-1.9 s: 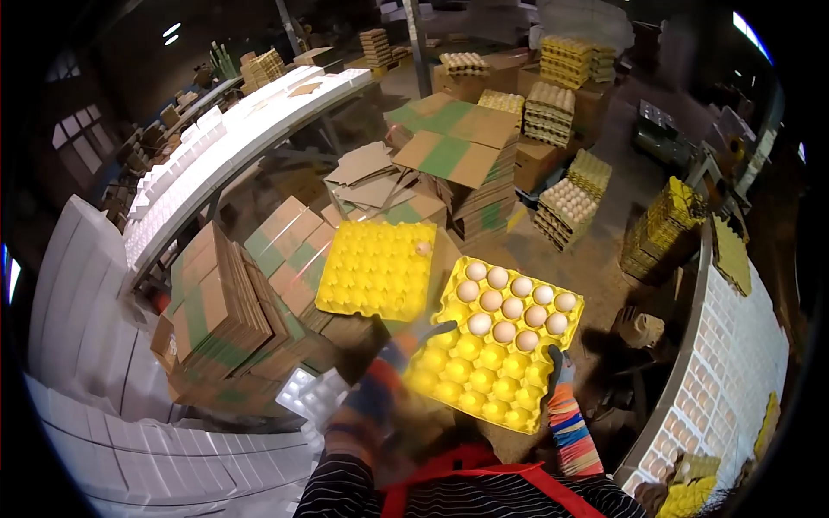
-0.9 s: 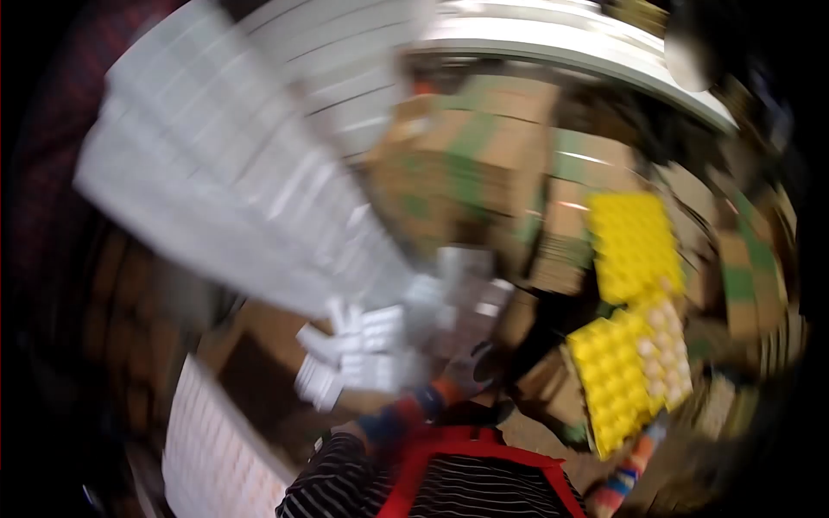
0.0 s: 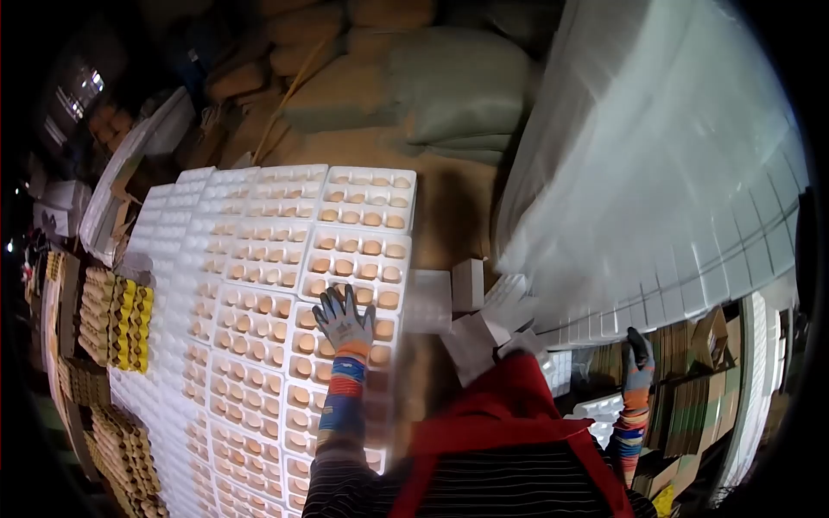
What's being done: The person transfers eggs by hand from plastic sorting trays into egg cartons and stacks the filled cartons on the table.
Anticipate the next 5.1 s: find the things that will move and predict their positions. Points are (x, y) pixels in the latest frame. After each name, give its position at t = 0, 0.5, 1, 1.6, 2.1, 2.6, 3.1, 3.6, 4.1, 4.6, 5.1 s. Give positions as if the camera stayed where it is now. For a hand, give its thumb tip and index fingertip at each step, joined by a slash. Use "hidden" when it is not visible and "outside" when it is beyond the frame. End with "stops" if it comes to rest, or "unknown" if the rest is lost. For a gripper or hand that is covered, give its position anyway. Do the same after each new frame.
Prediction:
left hand: (371, 308)/(347, 285) (399, 212)/(367, 186) (367, 200)/(336, 201) (366, 182)/(342, 191) (227, 133)/(201, 144) (194, 176)/(183, 188) (190, 171)/(183, 187) (133, 198)/(132, 199) (87, 277)/(83, 276) (85, 260)/(90, 263) (85, 291)/(85, 288)
right hand: (627, 347)/(632, 331) (475, 186)/(472, 180) (437, 136)/(434, 137) (348, 104)/(347, 108) (266, 128)/(267, 131) (163, 164)/(164, 168) (145, 202)/(146, 202) (111, 242)/(113, 251) (80, 289)/(75, 292) (75, 300)/(74, 303) (87, 305)/(87, 303)

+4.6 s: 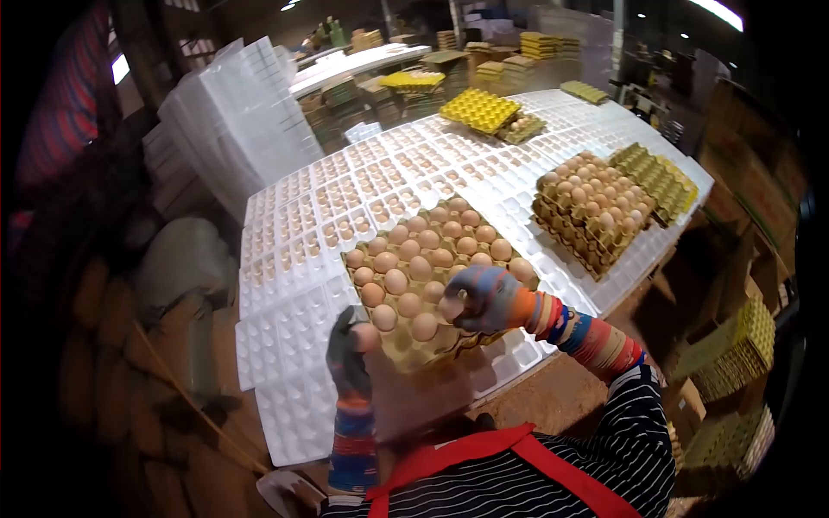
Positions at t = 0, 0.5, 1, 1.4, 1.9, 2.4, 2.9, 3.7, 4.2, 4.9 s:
handful of brown eggs: (365, 337) (400, 333) (370, 313) (277, 394) (275, 383) (279, 367) (284, 349) (284, 349) (284, 349) hidden
handful of brown eggs: (452, 306) (420, 297) (415, 293) (389, 328) (322, 377) (315, 365) (309, 353) (309, 353) (309, 353) hidden
handful of brown eggs: hidden hidden hidden hidden hidden hidden hidden (349, 258) (358, 257) (250, 372)
left hand: (355, 334)/(351, 310) (429, 334)/(408, 307) (396, 326)/(377, 298) (293, 392)/(277, 388) (287, 379)/(280, 365) (279, 341)/(276, 331) (367, 304)/(351, 272) (375, 281)/(360, 260) (369, 259)/(353, 253) (259, 376)/(254, 367)
right hand: (460, 319)/(452, 292) (436, 296)/(429, 290) (423, 310)/(411, 287) (382, 341)/(371, 314) (310, 375)/(305, 360) (294, 334)/(287, 325) (406, 295)/(391, 277) (387, 258)/(372, 247) (387, 248)/(386, 236) (267, 368)/(266, 360)

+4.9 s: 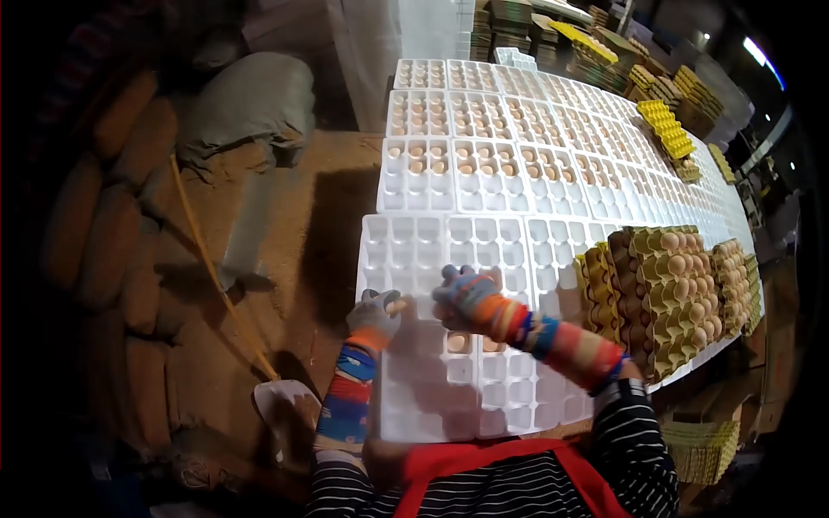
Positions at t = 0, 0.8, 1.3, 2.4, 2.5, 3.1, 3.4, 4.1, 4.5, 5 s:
handful of brown eggs: (394, 306) (409, 288) (419, 277) (419, 277) (419, 277) (419, 277) (419, 277) (419, 277) (419, 277) hidden
handful of brown eggs: hidden hidden hidden (728, 285) (738, 268) (713, 265) (432, 316) (375, 278) (398, 285) (398, 285)
handful of brown eggs: hidden hidden hidden (712, 308) (701, 308) (728, 321) (642, 368) (472, 240) (503, 234) (740, 340)
left hand: (399, 311)/(391, 294) (396, 243)/(387, 225) (554, 226)/(549, 197) (701, 284)/(703, 267) (706, 266)/(705, 248) (692, 268)/(680, 240) (421, 309)/(400, 301) (371, 257)/(366, 243) (383, 240)/(375, 223) (461, 237)/(460, 213)
right hand: (445, 316)/(448, 305) (438, 277)/(434, 250) (677, 286)/(688, 273) (710, 323)/(714, 305) (701, 323)/(703, 305) (740, 309)/(726, 302) (658, 338)/(625, 351) (466, 242)/(464, 220) (487, 235)/(483, 219) (740, 339)/(738, 312)

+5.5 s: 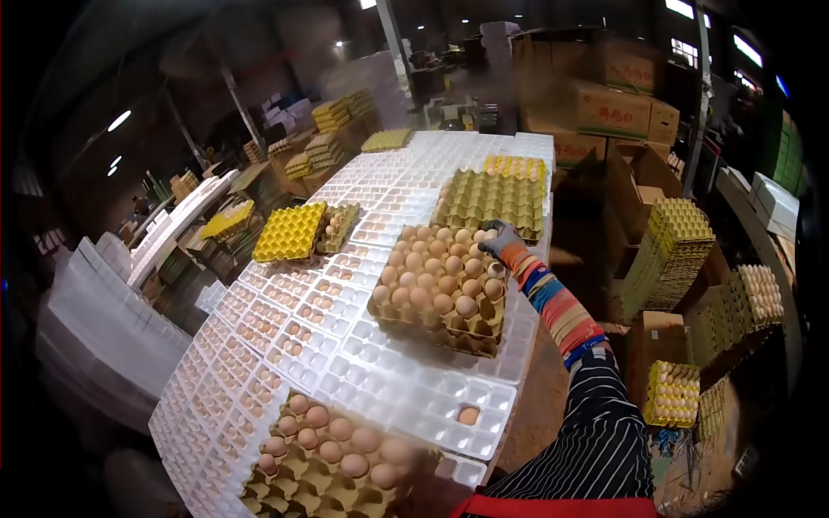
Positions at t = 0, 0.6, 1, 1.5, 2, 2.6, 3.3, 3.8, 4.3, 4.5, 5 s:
handful of brown eggs: hidden hidden hidden (388, 462) (350, 435) (329, 420) outside hidden hidden hidden hidden
left hand: outside/(292, 515) outside/(302, 500) (387, 514)/(362, 489) (404, 486)/(370, 469) (319, 474)/(320, 470) (333, 437)/(314, 431) outside outside outside outside outside
right hand: (477, 244)/(485, 229) (458, 204)/(466, 192) (419, 267)/(411, 256) (413, 466)/(382, 456) (380, 448)/(351, 441) (350, 433)/(327, 420) outside outside outside outside (303, 440)/(288, 432)

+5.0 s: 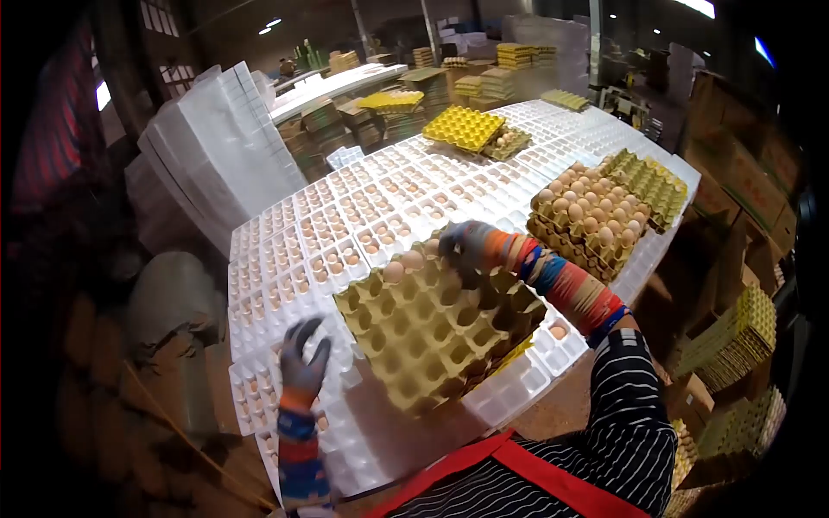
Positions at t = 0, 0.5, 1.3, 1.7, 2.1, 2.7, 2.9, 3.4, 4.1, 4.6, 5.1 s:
olive-green egg tray: (434, 324) (434, 324) (434, 324) (434, 324) (434, 324) (434, 324) (434, 324) (434, 324) (425, 315) (593, 201) (598, 196)
handful of brown eggs: (394, 272) (367, 257) (390, 246) (318, 382) (270, 478) (265, 468) (276, 476) (289, 483) hidden hidden hidden
handful of brown eggs: (451, 249) (442, 249) (489, 226) (456, 230) (503, 243) (326, 455) (316, 450) (315, 452) hidden hidden hidden
left hand: (330, 346)/(319, 323) (363, 256)/(362, 253) (399, 239)/(394, 225) (443, 240)/(425, 239) (286, 470)/(271, 469) (280, 471)/(274, 461) (283, 477)/(275, 466) (291, 459)/(288, 452) (369, 400)/(347, 368) (442, 404)/(421, 365) (464, 389)/(445, 367)
right hand: (451, 259)/(440, 247) (451, 260)/(446, 251) (481, 221)/(465, 216) (452, 238)/(455, 232) (477, 232)/(471, 221) (326, 458)/(317, 444) (315, 451)/(304, 439) (327, 491)/(309, 483) (490, 271)/(502, 268) (636, 173)/(641, 162) (508, 353)/(495, 332)

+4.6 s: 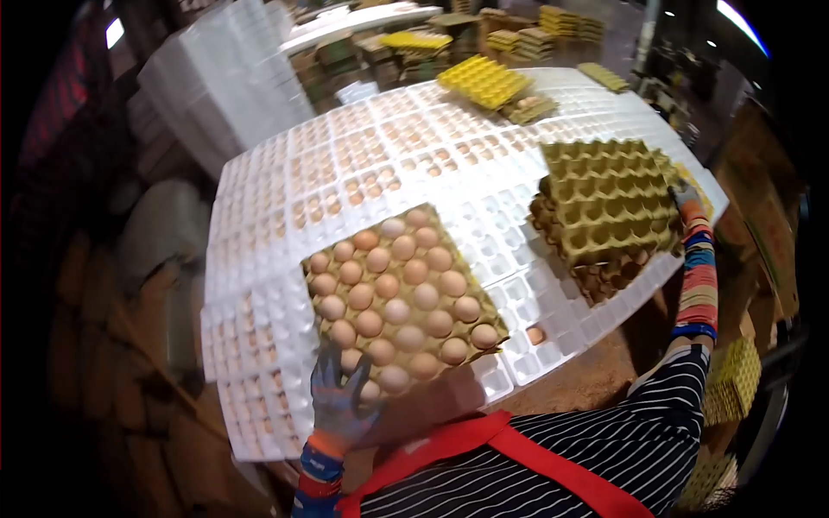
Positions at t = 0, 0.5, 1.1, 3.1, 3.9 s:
left hand: (381, 401)/(363, 359) (406, 393)/(386, 368) (427, 380)/(412, 358) (257, 380)/(253, 368) (374, 407)/(360, 390)
right hand: (667, 183)/(676, 172) (462, 367)/(451, 341) (444, 322)/(425, 300) (296, 424)/(285, 415) (586, 244)/(598, 200)

